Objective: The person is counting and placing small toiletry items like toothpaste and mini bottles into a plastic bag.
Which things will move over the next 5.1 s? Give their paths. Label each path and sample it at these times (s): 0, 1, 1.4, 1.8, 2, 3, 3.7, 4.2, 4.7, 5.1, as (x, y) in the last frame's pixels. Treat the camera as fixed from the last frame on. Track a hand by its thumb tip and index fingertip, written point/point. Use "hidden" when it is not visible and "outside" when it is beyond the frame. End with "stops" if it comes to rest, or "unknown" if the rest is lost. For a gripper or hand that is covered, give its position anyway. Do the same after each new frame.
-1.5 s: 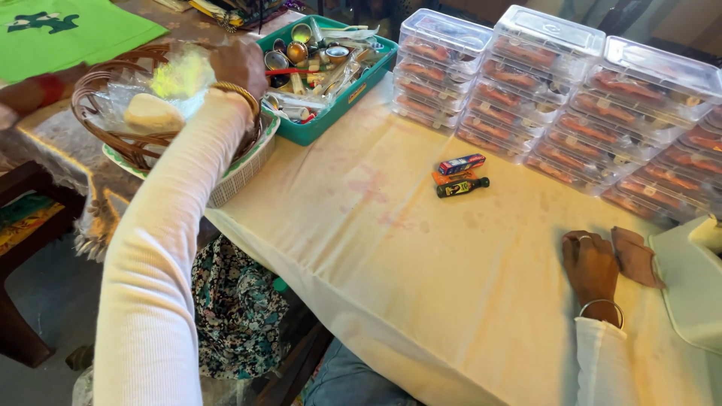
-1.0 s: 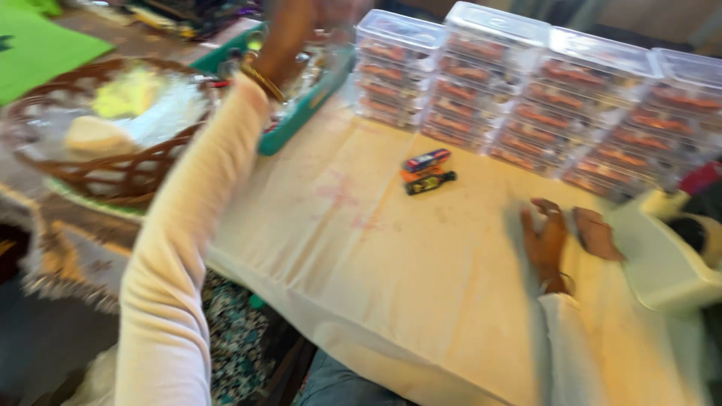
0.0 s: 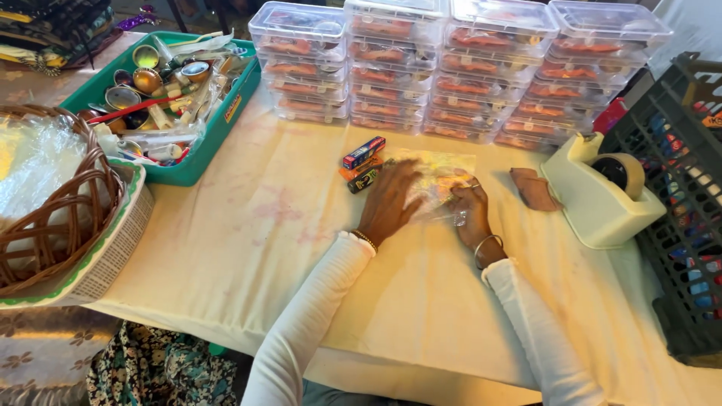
clear plastic bag: (437, 183) (406, 172) (403, 172) (405, 173) (405, 174) (416, 189) (438, 199) (417, 210) (327, 143) (308, 160)
red and blue Colgate toothpaste box: (363, 151) (363, 151) (363, 151) (363, 151) (363, 151) (363, 151) (363, 151) (363, 151) (363, 151) (388, 142)
left hand: (426, 203)/(423, 181) (366, 168)/(367, 164) (364, 165)/(370, 164) (361, 164)/(367, 165) (360, 163)/(367, 165) (372, 166)/(378, 163) (393, 180)/(392, 145) (393, 203)/(410, 195) (316, 141)/(336, 121) (273, 145)/(288, 129)
right hand: (456, 190)/(454, 172) (441, 192)/(443, 185) (434, 190)/(439, 188) (441, 186)/(447, 185) (438, 190)/(444, 188) (437, 186)/(418, 185) (441, 176)/(400, 169) (395, 212)/(395, 179) (401, 197)/(400, 184) (357, 182)/(357, 164)

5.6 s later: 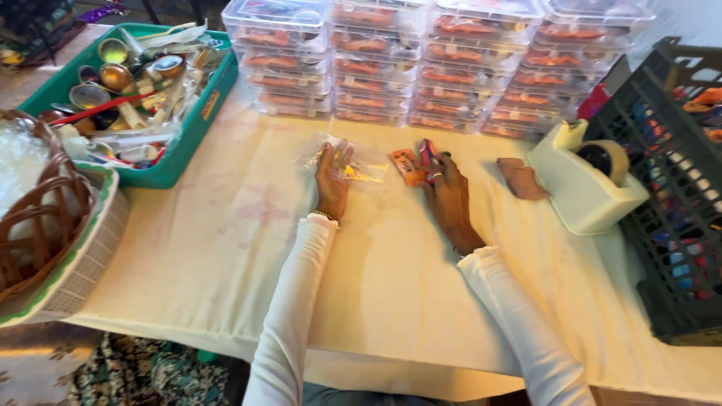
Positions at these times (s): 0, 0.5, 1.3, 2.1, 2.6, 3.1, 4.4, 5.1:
clear plastic bag: (342, 161) (336, 158) (372, 165) (397, 181) (400, 193) (393, 186) (353, 150) (383, 180)
red and blue Colgate toothpaste box: (429, 157) (437, 150) (405, 166) (420, 175) (415, 175) (400, 165) (350, 133) (382, 158)
dark green mini bottle: (369, 172) (369, 172) (369, 172) (369, 172) (369, 172) (369, 172) (466, 177) (490, 169)
left hand: (325, 149)/(329, 140) (310, 147)/(321, 136) (354, 150)/(366, 142) (320, 142)/(365, 135) (380, 182)/(381, 155) (372, 163)/(374, 157) (333, 148)/(333, 142) (360, 160)/(363, 158)
right hand: (423, 185)/(428, 167) (453, 167)/(459, 157) (419, 184)/(435, 170) (417, 187)/(429, 170) (416, 186)/(438, 167) (422, 184)/(437, 164) (448, 183)/(467, 167) (490, 164)/(490, 163)

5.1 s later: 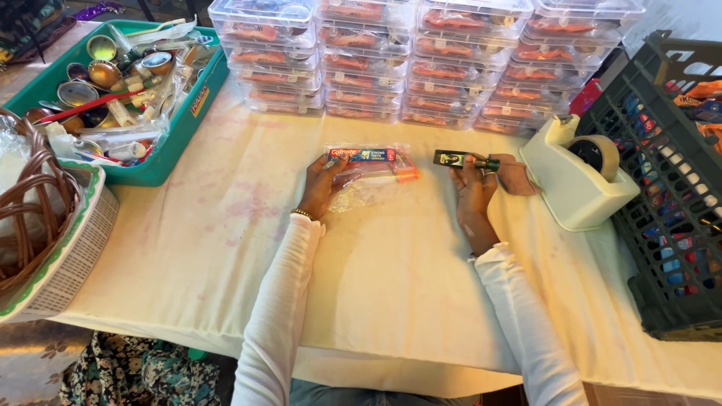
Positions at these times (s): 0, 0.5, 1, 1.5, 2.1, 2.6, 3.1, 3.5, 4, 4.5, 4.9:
clear plastic bag: (367, 177) (368, 179) (371, 180) (377, 177) (376, 176) (375, 172) (379, 174) (384, 174) (381, 179) (366, 155) (361, 152)
red and blue Colgate toothpaste box: (362, 155) (366, 159) (372, 160) (373, 150) (374, 149) (372, 147) (381, 153) (385, 154) (379, 155) (346, 131) (341, 129)
dark green mini bottle: (464, 160) (440, 163) (411, 176) (393, 169) (380, 165) (381, 164) (375, 169) (377, 169) (376, 170) (352, 146) (347, 145)
left hand: (343, 158)/(346, 155) (348, 158)/(350, 154) (354, 158)/(357, 157) (358, 162)/(357, 155) (365, 173)/(359, 155) (359, 168)/(356, 154) (367, 174)/(365, 158) (365, 163)/(370, 158) (365, 166)/(369, 161) (341, 152)/(343, 147) (335, 149)/(339, 142)
right hand: (472, 158)/(471, 157) (448, 163)/(453, 158) (428, 170)/(430, 165) (425, 175)/(423, 166) (420, 169)/(416, 167) (417, 178)/(419, 166) (417, 180)/(419, 168) (418, 181)/(422, 166) (413, 176)/(413, 164) (406, 184)/(409, 166) (400, 186)/(415, 183)

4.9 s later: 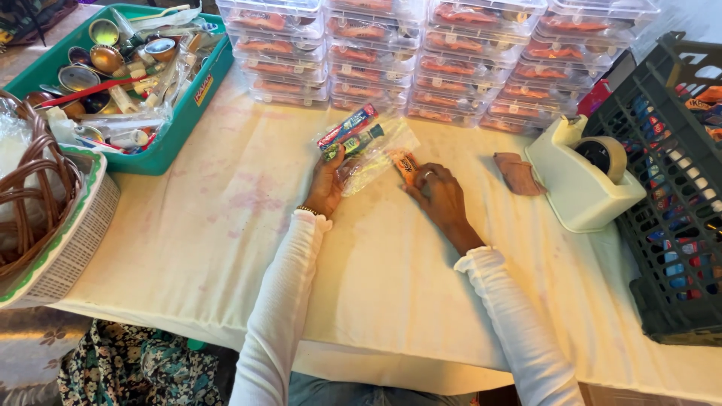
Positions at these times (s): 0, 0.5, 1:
clear plastic bag: (367, 150) (366, 149) (381, 164)
red and blue Colgate toothpaste box: (346, 126) (347, 126) (373, 139)
dark green mini bottle: (353, 143) (354, 143) (374, 158)
small orange packet: (405, 167) (409, 166) (454, 146)
left hand: (340, 147)/(344, 140) (339, 145)/(345, 140) (361, 156)/(364, 151)
right hand: (406, 187)/(420, 184) (413, 180)/(422, 170) (458, 159)/(466, 154)

